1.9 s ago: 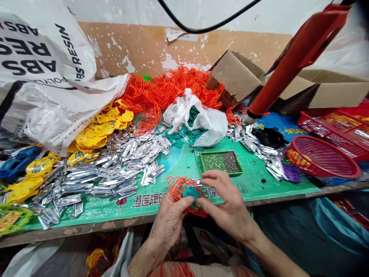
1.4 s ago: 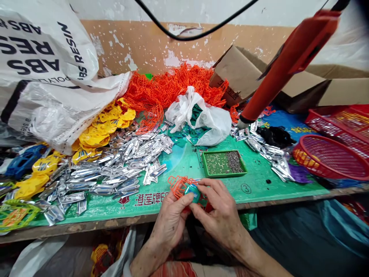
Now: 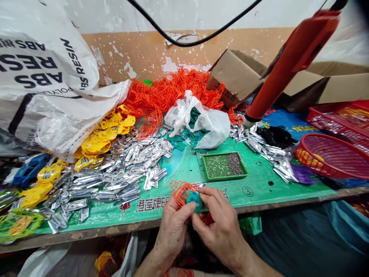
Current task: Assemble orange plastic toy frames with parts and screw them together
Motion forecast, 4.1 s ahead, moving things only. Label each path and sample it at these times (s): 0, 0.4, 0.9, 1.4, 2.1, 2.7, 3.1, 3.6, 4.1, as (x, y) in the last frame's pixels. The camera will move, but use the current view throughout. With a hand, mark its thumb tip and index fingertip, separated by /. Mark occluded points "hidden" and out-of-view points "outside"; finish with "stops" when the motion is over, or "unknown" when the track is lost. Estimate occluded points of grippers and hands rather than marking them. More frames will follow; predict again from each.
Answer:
orange plastic toy frame: (189, 199) (192, 202) (195, 215) (198, 209) (203, 210) stops
teal plastic part: (194, 200) (194, 203) (196, 212) (198, 205) (203, 207) stops
red electric screwdriver: (288, 66) (288, 66) (288, 66) (266, 105) (263, 126) (257, 127) (255, 129) (280, 122) (289, 165)
left hand: (197, 201)/(194, 189) (197, 203)/(195, 189) (197, 209)/(196, 196) (199, 204)/(197, 192) (205, 204)/(203, 191) (204, 205)/(203, 191) (205, 205)/(203, 191) (206, 203)/(204, 191) (208, 206)/(206, 195)
right hand: (198, 208)/(196, 198) (203, 211)/(201, 195) (275, 98)/(293, 78) (233, 122)/(236, 108) (229, 139)/(234, 126) (224, 139)/(232, 123) (223, 139)/(231, 124) (238, 138)/(244, 125) (248, 185)/(257, 144)

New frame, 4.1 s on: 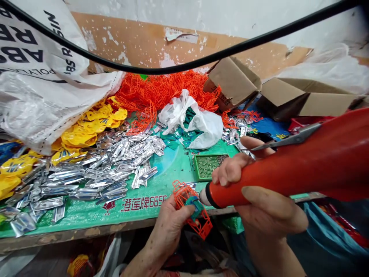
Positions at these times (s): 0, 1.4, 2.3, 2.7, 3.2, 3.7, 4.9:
orange plastic toy frame: (192, 209) (192, 210) (192, 209) (190, 208) (189, 206) stops
teal plastic part: (194, 206) (195, 210) (193, 206) (191, 205) (190, 202) stops
red electric screwdriver: (288, 168) (306, 186) (264, 135) (256, 137) (254, 137) (277, 132) (310, 165)
left hand: (198, 207)/(197, 196) (201, 211)/(200, 202) (194, 203)/(193, 193) (192, 202)/(190, 190) (191, 199)/(188, 189) (189, 197)/(185, 187) (189, 195)/(188, 187)
right hand: (243, 187)/(253, 147) (230, 205)/(232, 168) (229, 143)/(233, 142) (225, 146)/(227, 144) (222, 146)/(226, 142) (236, 143)/(241, 139) (238, 186)/(250, 152)

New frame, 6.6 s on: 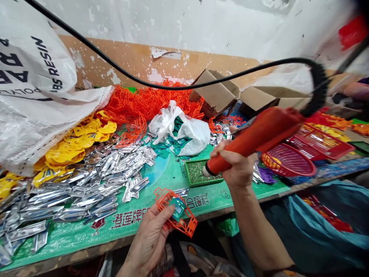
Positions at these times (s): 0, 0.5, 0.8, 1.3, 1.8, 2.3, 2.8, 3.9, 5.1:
orange plastic toy frame: (176, 212) (178, 211) (178, 210) (178, 208) (175, 206) (175, 205) (174, 205) (173, 208) (154, 220)
teal plastic part: (177, 208) (179, 207) (179, 206) (180, 205) (177, 203) (177, 201) (177, 201) (176, 203) (156, 216)
red electric screwdriver: (254, 140) (230, 139) (228, 140) (227, 139) (238, 136) (235, 168) (235, 169) (238, 178) (253, 83)
left hand: (177, 204)/(175, 195) (177, 203)/(175, 194) (177, 202)/(174, 193) (178, 201)/(176, 193) (175, 199)/(172, 191) (174, 198)/(174, 190) (174, 198)/(174, 191) (175, 198)/(177, 193) (150, 213)/(150, 205)
right hand: (222, 152)/(227, 146) (206, 148)/(211, 146) (205, 148)/(210, 141) (203, 148)/(209, 138) (212, 145)/(217, 144) (214, 190)/(221, 163) (213, 193)/(219, 161) (200, 202)/(205, 163) (202, 152)/(214, 132)

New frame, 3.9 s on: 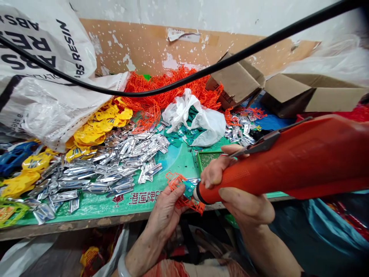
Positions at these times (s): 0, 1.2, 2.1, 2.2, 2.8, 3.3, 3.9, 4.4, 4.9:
orange plastic toy frame: (184, 193) (167, 202) (165, 198) (167, 197) (173, 196) (182, 182) (189, 185) stops
teal plastic part: (188, 189) (168, 198) (168, 193) (168, 191) hidden hidden hidden hidden hidden
red electric screwdriver: (280, 164) (285, 70) stops
silver plastic part: (193, 182) (193, 182) (188, 182) (188, 183) (175, 195) (187, 198) (195, 205) hidden hidden
left hand: (187, 185)/(189, 180) (163, 195)/(164, 188) (163, 188)/(162, 180) (163, 188)/(162, 180) (172, 191)/(174, 177) (187, 205)/(189, 186) (182, 210)/(200, 199) (185, 211)/(201, 206) (187, 210)/(200, 203)
right hand: (220, 189)/(226, 151) (218, 141)/(234, 121) (194, 181)/(189, 182) (191, 181)/(189, 184) (174, 193)/(171, 184) (190, 199)/(189, 193) (199, 207)/(198, 205) (199, 208)/(198, 206) (198, 211)/(199, 208)

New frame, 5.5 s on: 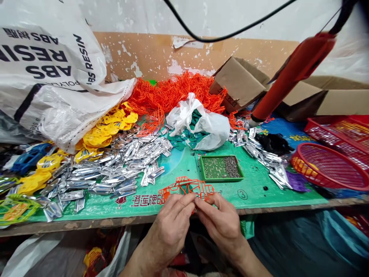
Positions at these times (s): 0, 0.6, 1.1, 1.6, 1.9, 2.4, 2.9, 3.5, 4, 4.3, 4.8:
orange plastic toy frame: (188, 191) (193, 191) (192, 192) (191, 192) (190, 192) (191, 192) (187, 195) (188, 204) (182, 213) (176, 210) (179, 204)
red electric screwdriver: (291, 77) (291, 77) (291, 77) (291, 77) (291, 77) (291, 77) (291, 77) (291, 77) (291, 77) (263, 98) (260, 119)
silver plastic part: hidden hidden hidden hidden hidden hidden hidden hidden (185, 201) (178, 197) (181, 193)
left hand: (186, 213)/(199, 206) (177, 208)/(183, 206) (177, 206)/(188, 209) (177, 205)/(189, 209) (179, 205)/(188, 206) (180, 206)/(190, 204) (177, 207)/(186, 207) (194, 213)/(200, 218) (190, 208)/(194, 200) (183, 201)/(183, 195) (185, 196)/(185, 190)
right hand: (199, 209)/(192, 204) (205, 208)/(198, 203) (204, 209)/(198, 204) (204, 208)/(197, 203) (203, 207)/(197, 204) (201, 209)/(196, 206) (194, 209)/(190, 210) (190, 209)/(188, 209) (269, 122)/(309, 98) (244, 99)/(249, 86) (224, 135)/(230, 130)

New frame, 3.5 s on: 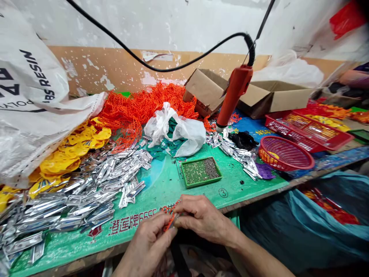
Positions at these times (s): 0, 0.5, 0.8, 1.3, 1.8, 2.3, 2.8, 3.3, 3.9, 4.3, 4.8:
orange plastic toy frame: (171, 219) (165, 230) (158, 229) (162, 221) (165, 219) (167, 218) (169, 217) stops
red electric screwdriver: (234, 96) (234, 96) (213, 110) (212, 128) (214, 137) (212, 138) (215, 136) (212, 140) (204, 145) (205, 147) (214, 149)
silver plastic part: hidden (167, 216) (159, 213) (163, 208) (166, 204) (167, 203) (169, 201) stops
left hand: (178, 227)/(184, 231) (172, 223)/(177, 213) (164, 216)/(165, 209) (167, 210)/(168, 204) (172, 205)/(173, 201) (172, 203)/(174, 200) (176, 202)/(176, 196) (180, 203)/(180, 197) (180, 204)/(183, 200) (180, 202)/(183, 198) (177, 203)/(179, 198)
right hand: (173, 223)/(172, 223) (231, 126)/(256, 104) (206, 109)/(209, 97) (194, 143)/(200, 137) (194, 149)/(198, 150) (194, 150)/(198, 151) (197, 148)/(201, 149) (191, 164)/(198, 146) (180, 172)/(185, 166) (180, 173)/(185, 165) (185, 172)/(189, 151)

